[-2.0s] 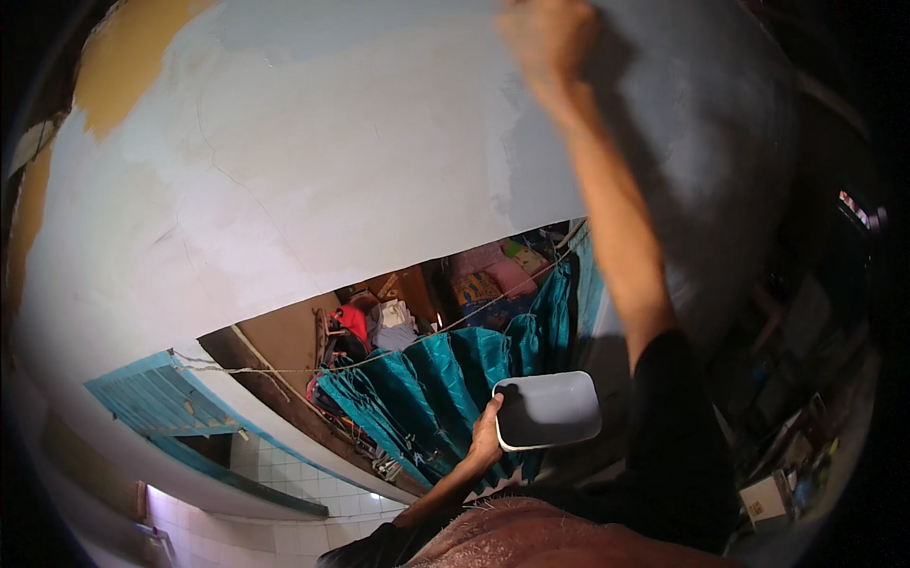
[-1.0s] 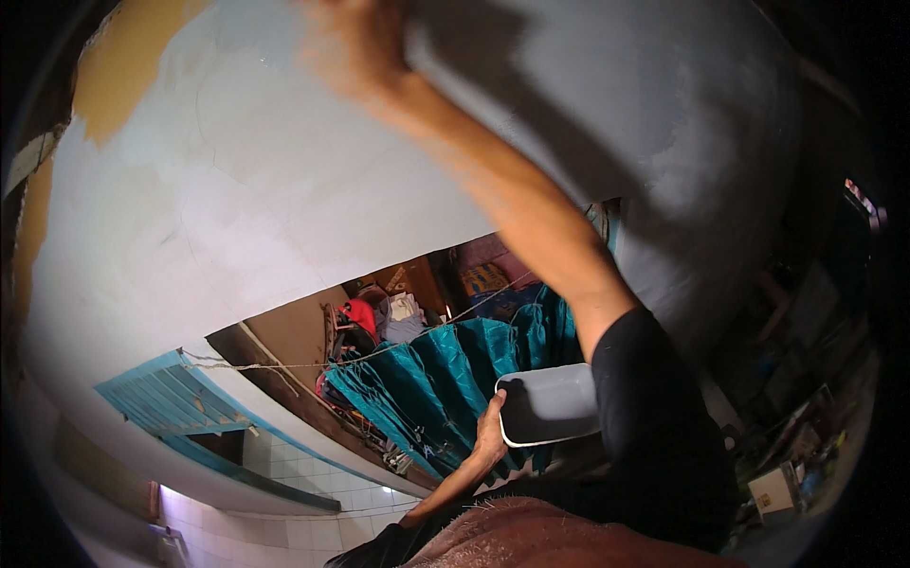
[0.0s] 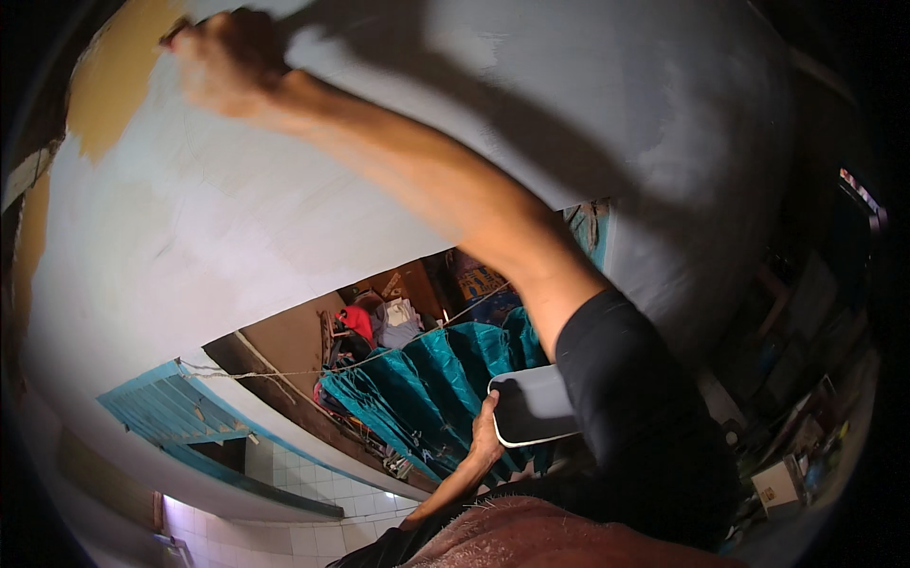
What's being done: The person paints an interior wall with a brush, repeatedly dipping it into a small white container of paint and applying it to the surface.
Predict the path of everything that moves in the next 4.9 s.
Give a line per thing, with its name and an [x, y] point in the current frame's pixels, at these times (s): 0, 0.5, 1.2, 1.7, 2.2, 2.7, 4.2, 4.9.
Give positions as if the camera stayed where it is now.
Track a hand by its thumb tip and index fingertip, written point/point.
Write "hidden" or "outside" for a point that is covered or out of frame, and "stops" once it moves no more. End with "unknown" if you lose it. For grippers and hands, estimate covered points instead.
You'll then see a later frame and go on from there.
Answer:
white rectangular paint container: [539, 405] [546, 409] [551, 393] [567, 395] [569, 390] [559, 383] [552, 384] [557, 394]
paintbrush with red and white handle: [173, 37] [576, 36] [578, 368] [582, 355] [590, 352] [604, 349] [578, 340] [571, 349]
left hand: [492, 392]/[507, 392] [490, 396]/[509, 396] [495, 376]/[516, 371] [513, 378]/[532, 374] [522, 377]/[537, 374] [508, 375]/[522, 370] [501, 383]/[516, 380] [505, 388]/[523, 383]
right hand: [179, 65]/[175, 54] outside/[599, 6] [583, 371]/[581, 363] [586, 364]/[582, 354] [595, 360]/[595, 347] [608, 352]/[607, 342] [583, 347]/[583, 336] [576, 354]/[576, 346]

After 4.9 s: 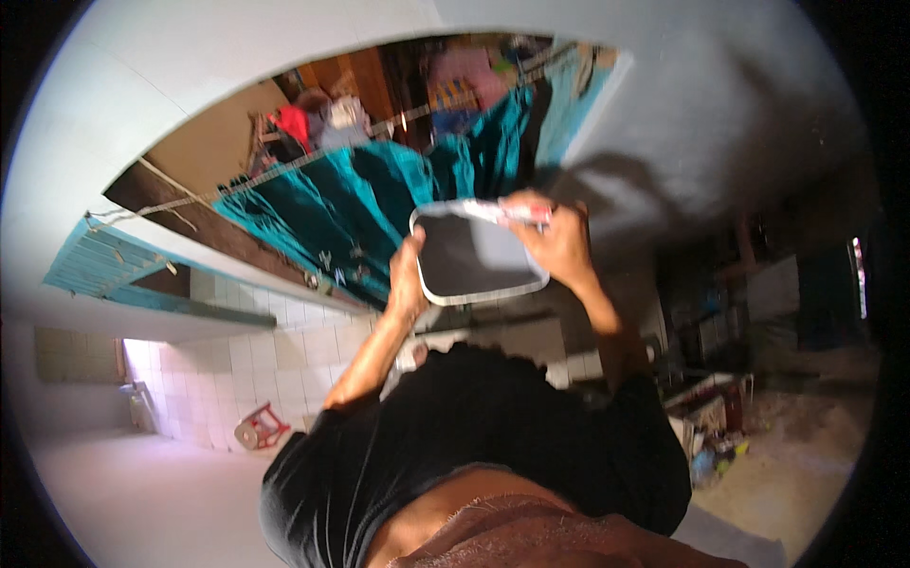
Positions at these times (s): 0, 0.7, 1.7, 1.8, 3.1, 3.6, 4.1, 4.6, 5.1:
white rectangular paint container: [478, 253] [467, 238] [473, 239] [472, 242] [456, 244] [461, 248] [445, 252] [454, 254] [441, 248]
paintbrush with red and white handle: [503, 212] [494, 233] [498, 230] [501, 212] hidden hidden hidden hidden hidden
left hand: [416, 230]/[442, 227] [401, 226]/[422, 221] [402, 220]/[429, 216] [403, 219]/[429, 216] [391, 225]/[415, 222] [395, 225]/[421, 225] [388, 227]/[413, 225] [389, 228]/[414, 227] [381, 228]/[408, 225]
right hand: [507, 220]/[511, 210] [504, 224]/[506, 219] [517, 214]/[521, 208] [523, 197]/[526, 190] unknown

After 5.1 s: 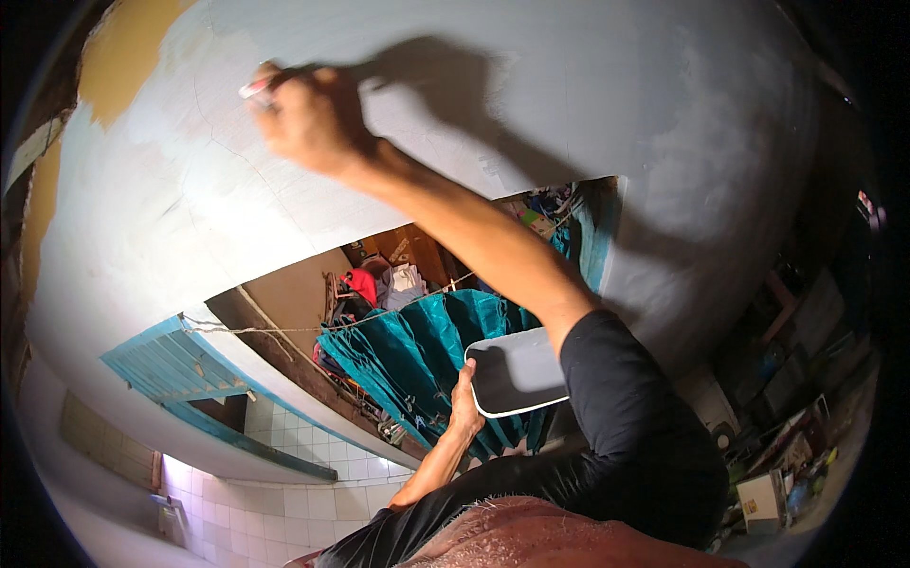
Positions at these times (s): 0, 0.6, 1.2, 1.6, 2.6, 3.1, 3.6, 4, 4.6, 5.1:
white rectangular paint container: [519, 372] [527, 366] [539, 366] [548, 368] [546, 360] [553, 364] [556, 368] [547, 361] [545, 359] [532, 368]
paintbrush with red and white handle: [260, 88] [616, 177] [549, 343] [561, 334] [557, 360] [603, 318] [575, 331] [576, 357] [444, 121] [588, 62]
left hand: [469, 360]/[488, 359] [470, 356]/[492, 352] [482, 351]/[504, 346] [498, 356]/[515, 355] [502, 352]/[520, 351] [501, 353]/[517, 351] [502, 353]/[521, 352] [498, 352]/[514, 350] [488, 352]/[503, 353] [478, 358]/[495, 358]
right hand: [267, 96]/[278, 93] [630, 171]/[632, 166] [556, 348]/[556, 338] [563, 341]/[564, 329] [558, 350]/[562, 354] [599, 322]/[608, 319] [581, 337]/[577, 328] [585, 356]/[586, 347] [451, 117]/[458, 109] [579, 53]/[589, 58]

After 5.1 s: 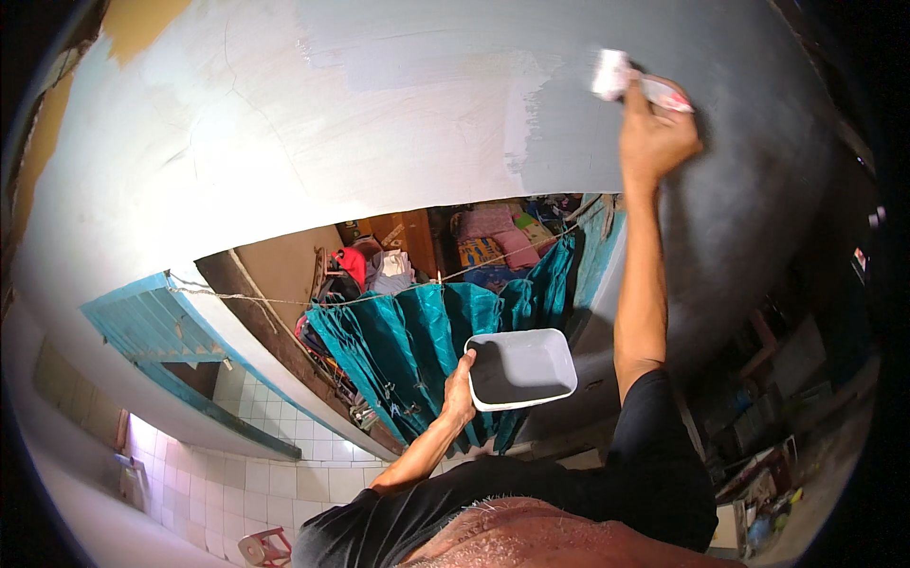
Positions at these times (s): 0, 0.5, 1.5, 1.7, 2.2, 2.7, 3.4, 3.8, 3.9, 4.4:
white rectangular paint container: [520, 369] [500, 378] [513, 380] [513, 382] [495, 382] [516, 380] [509, 370] [508, 365] [511, 367] [517, 383]
paintbrush with red and white handle: [634, 81] [258, 104] [406, 86] [631, 109] [275, 115] [664, 87] [530, 241] [525, 343] [524, 345] [529, 353]
right hand: [627, 71]/[635, 77] [265, 103]/[273, 102] [395, 90]/[409, 95] [625, 93]/[631, 104] [281, 124]/[290, 119] [647, 73]/[653, 80] [518, 248]/[531, 242] [525, 351]/[530, 339] [524, 353]/[528, 341] [535, 358]/[532, 349]

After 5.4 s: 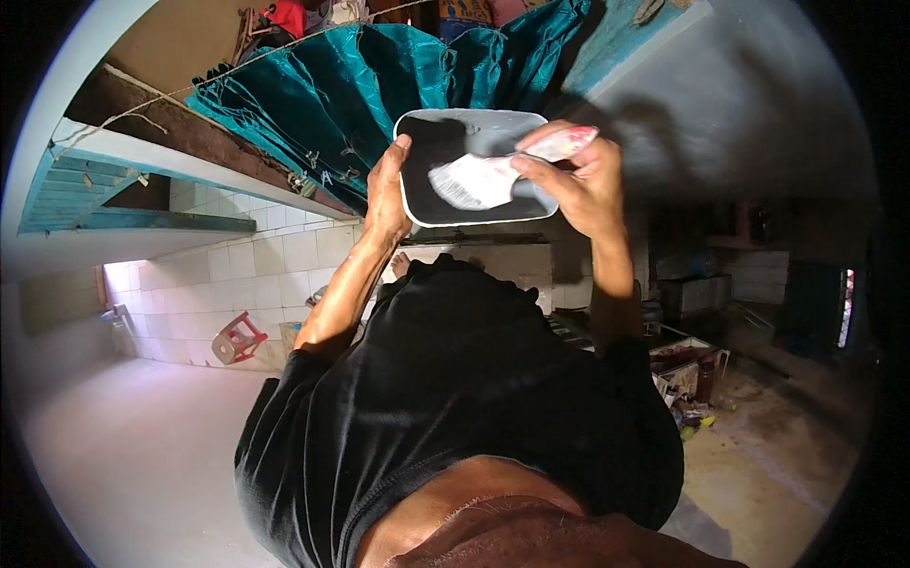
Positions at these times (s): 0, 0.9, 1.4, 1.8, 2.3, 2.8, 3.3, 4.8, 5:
white rectangular paint container: [475, 168] [469, 179] [459, 151] [461, 156] [462, 151] [444, 156] [450, 158] [408, 170] [426, 167]
paintbrush with red and white handle: [505, 170] [500, 148] [453, 174] [546, 152] outside hidden hidden hidden hidden
left hand: [398, 137]/[423, 137] [408, 142]/[426, 149] [384, 139]/[417, 133] [381, 136]/[415, 129] [393, 130]/[417, 130] [380, 127]/[405, 124] [372, 135]/[401, 131] [336, 151]/[372, 138] [344, 153]/[377, 139]
right hand: [516, 161]/[522, 154] [504, 160]/[505, 139] [449, 176]/[461, 169] [534, 147]/[547, 150] [623, 1]/outside unknown

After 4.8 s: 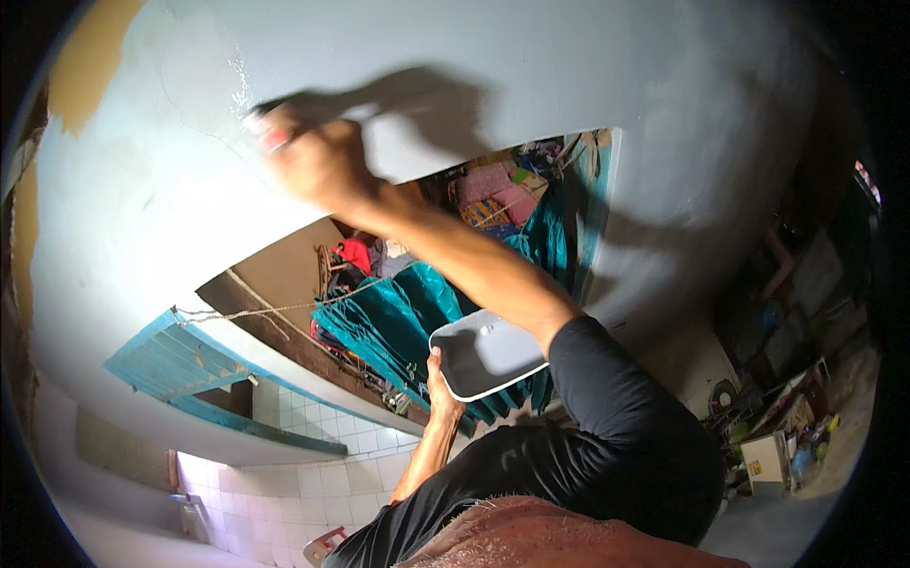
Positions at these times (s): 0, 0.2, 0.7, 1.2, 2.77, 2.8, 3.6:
white rectangular paint container: [488, 354] [500, 348] [500, 334] [502, 341] [504, 337] stops
paintbrush with red and white handle: [267, 131] [560, 46] [543, 273] [516, 309] [550, 283] [548, 284] [531, 308]
left hand: [434, 348]/[456, 338] [440, 348]/[459, 338] [438, 331]/[464, 320] [442, 339]/[461, 329] [444, 343]/[467, 334] [444, 343]/[466, 332] [456, 333]/[476, 326]
right hand: [279, 136]/[285, 134] [544, 46]/[554, 44] [552, 272]/[551, 262] [518, 315]/[517, 302] [544, 289]/[552, 281] [544, 290]/[551, 281] [535, 312]/[536, 305]

